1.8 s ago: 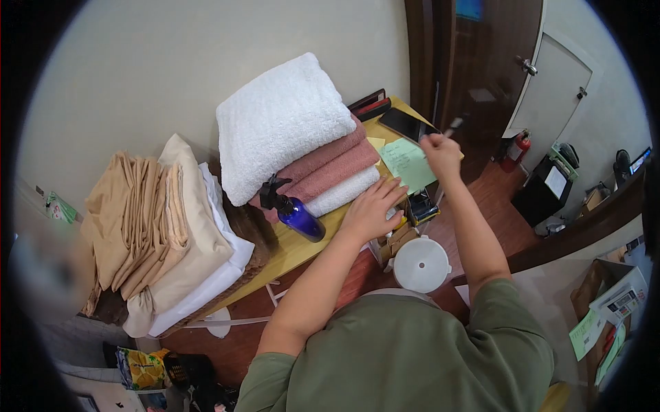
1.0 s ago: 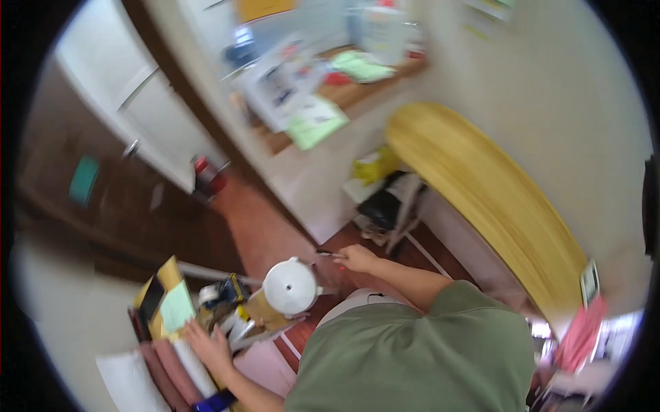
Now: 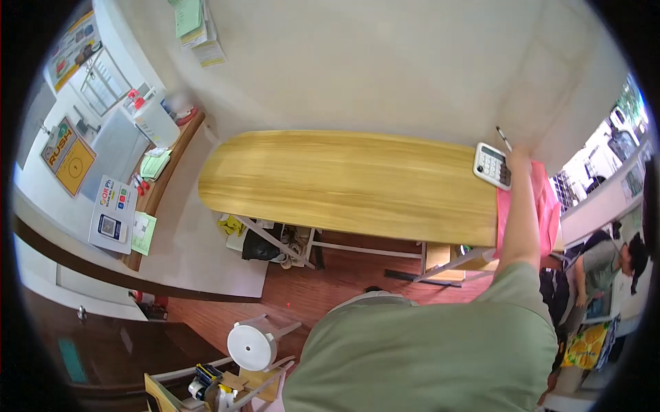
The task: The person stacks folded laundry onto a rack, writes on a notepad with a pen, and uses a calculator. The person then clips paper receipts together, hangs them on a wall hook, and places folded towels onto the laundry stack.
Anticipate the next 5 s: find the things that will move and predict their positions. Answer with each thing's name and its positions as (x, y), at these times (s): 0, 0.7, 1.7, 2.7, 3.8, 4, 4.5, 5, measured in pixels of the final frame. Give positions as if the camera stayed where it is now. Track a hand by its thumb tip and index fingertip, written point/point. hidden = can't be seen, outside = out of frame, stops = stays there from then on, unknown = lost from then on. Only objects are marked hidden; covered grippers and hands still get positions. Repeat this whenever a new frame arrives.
green order slip with white receipt: (221, 358) (377, 192) (381, 197) stops
pen with black cap: (451, 143) (473, 143) (407, 232) (418, 238) (442, 227) (440, 227) (435, 230) (420, 227)
white calculator: (493, 167) (454, 190) (435, 188) stops

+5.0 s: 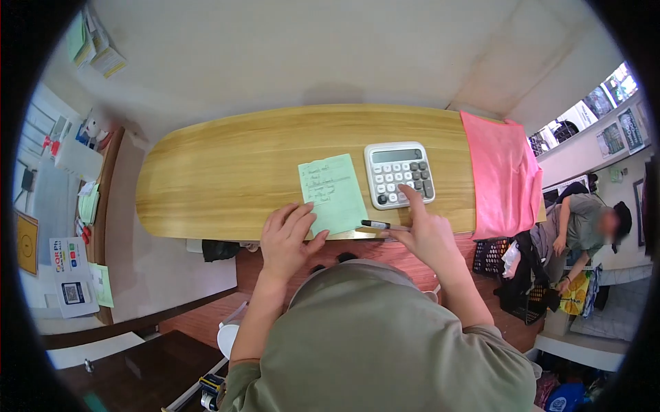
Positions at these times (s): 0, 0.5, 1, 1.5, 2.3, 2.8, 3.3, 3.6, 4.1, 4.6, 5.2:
green order slip with white receipt: (333, 195) (332, 196) (333, 196) (332, 196) (333, 197) (325, 214) (319, 214) (319, 216) (362, 242) (329, 234) (243, 305)
pen with black cap: (384, 226) (378, 223) (404, 217) (405, 221) (403, 213) (418, 218) (375, 185) (414, 189) (401, 165) (281, 210) (181, 252)
left hand: (322, 230)/(312, 216) (322, 230)/(311, 218) (321, 230)/(312, 218) (321, 229)/(311, 217) (332, 245)/(316, 219) (297, 248)/(308, 234) (276, 234)/(285, 222) (254, 235)/(264, 223) (297, 252)/(268, 200) (275, 263)/(286, 249) (201, 333)/(231, 301)
right hand: (388, 232)/(406, 186) (383, 233)/(401, 189) (405, 227)/(427, 189) (405, 231)/(426, 194) (402, 225)/(423, 185) (401, 226)/(403, 217) (347, 211)/(356, 215) (359, 213)/(356, 207) (368, 184)/(353, 203) (328, 153)/(283, 176) (189, 286)/(190, 282)

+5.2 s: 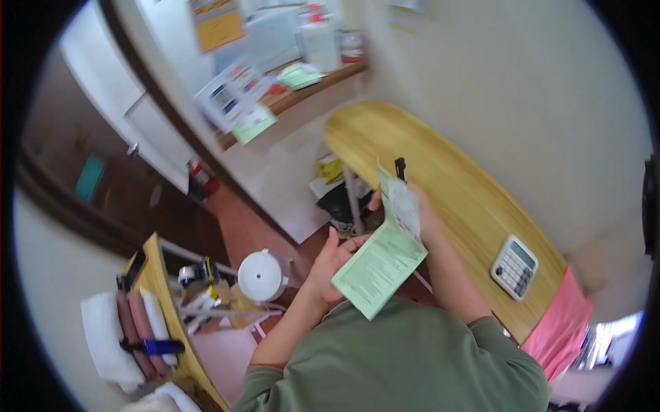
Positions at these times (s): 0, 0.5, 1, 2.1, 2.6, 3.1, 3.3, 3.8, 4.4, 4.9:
green order slip with white receipt: (390, 242) (233, 251) (189, 262) (178, 251) (163, 260) (143, 262) (155, 266) (148, 267) stops
pen with black cap: (401, 173) (217, 179) (160, 226) (192, 225) (161, 218) (141, 244) (139, 209) (139, 247) (135, 262) (136, 261)
left hand: (330, 228)/(372, 234) (223, 287)/(222, 270) (190, 275)/(189, 273) (175, 255)/(174, 248) (161, 293)/(168, 282) (157, 268)/(152, 272) (148, 276)/(145, 276) (156, 272)/(148, 277) (163, 277)/(154, 276) (164, 279)/(154, 277)
right hand: (381, 194)/(376, 194) (214, 210)/(208, 219) (167, 234)/(169, 251) (196, 237)/(189, 239) (164, 244)/(162, 242) (141, 258)/(149, 264) (130, 204)/(127, 228) (134, 273)/(139, 273) (142, 280)/(147, 275) (143, 279)/(147, 276)

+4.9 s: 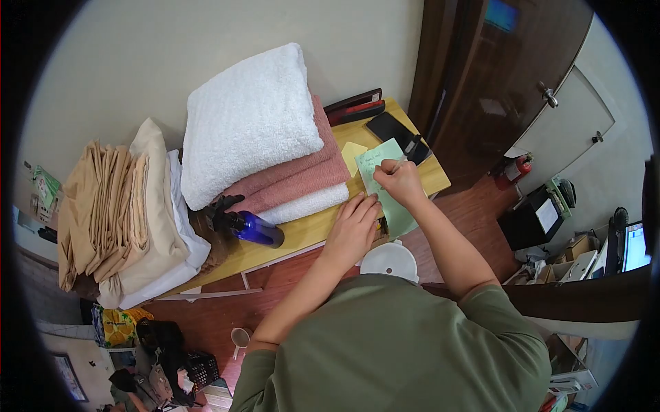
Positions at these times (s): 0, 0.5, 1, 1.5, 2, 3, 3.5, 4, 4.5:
green order slip with white receipt: (390, 196) (387, 189) (392, 212) (393, 196) (392, 207) (349, 209) (334, 228) (333, 226) (343, 213)
pen with black cap: (406, 153) (428, 151) (415, 245) (428, 185) (430, 200) (384, 177) (363, 167) (372, 184) (372, 184)
red and black stapler: (355, 107) (355, 107) (355, 107) (355, 107) (355, 107) (355, 107) (355, 107) (345, 109) (422, 67)
left hand: (375, 224)/(379, 205) (378, 223)/(391, 204) (372, 230)/(386, 213) (373, 223)/(367, 195) (368, 215)/(357, 198) (343, 215)/(352, 204) (333, 223)/(333, 216) (335, 224)/(333, 216) (342, 212)/(340, 202)
right hand: (376, 172)/(382, 176) (393, 151)/(395, 167) (423, 236)/(427, 209) (412, 205)/(422, 206) (402, 224)/(402, 218) (380, 239)/(378, 225) (382, 176)/(382, 167) (354, 118)/(342, 97) (419, 77)/(421, 53)

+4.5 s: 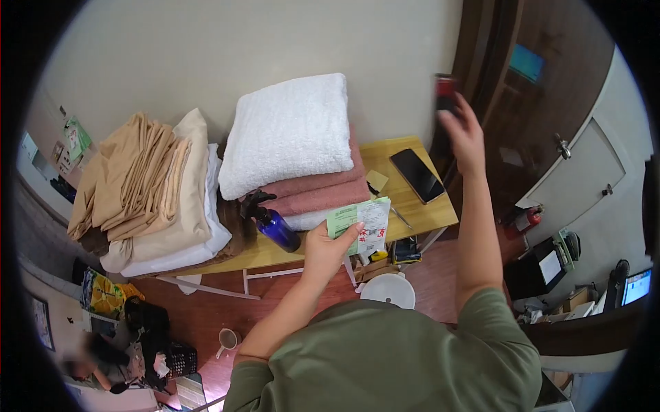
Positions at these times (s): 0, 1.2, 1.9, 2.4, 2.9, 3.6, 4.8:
green order slip with white receipt: (360, 227) (401, 227) (269, 288) (123, 342) (88, 220) (65, 124) (85, 129)
red and black stapler: (445, 111) (462, 188) (375, 144) (230, 257) stops
left hand: (360, 226)/(359, 217) (404, 233)/(401, 225) (265, 282)/(266, 268) (126, 341)/(127, 328) (89, 291)/(88, 277) (47, 213)/(51, 207) (72, 129)/(76, 124)
right hand: (442, 120)/(447, 99) (472, 186)/(451, 171) (382, 157)/(368, 129) (239, 121)/(252, 94) (53, 230)/(56, 226) (48, 130)/(53, 120) (73, 125)/(79, 117)

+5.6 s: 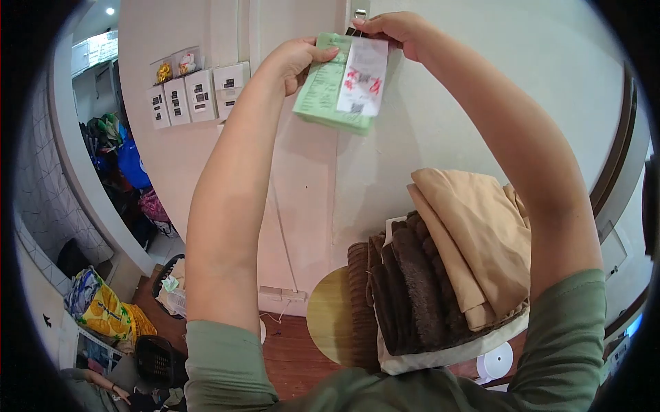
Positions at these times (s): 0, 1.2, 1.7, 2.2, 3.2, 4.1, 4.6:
green order slip with white receipt: (343, 80) (337, 82) (376, 79) stops
bundle of green receipts in binder clip: (340, 87) (348, 83) (376, 79) stops
large folded white towel: (559, 233) (559, 233) (559, 233) (559, 233) (559, 233) (606, 209) (616, 238)
left hand: (339, 50)/(339, 50) (307, 76)/(291, 66) unknown
right hand: (347, 21)/(355, 32) (374, 57)/(377, 29) unknown

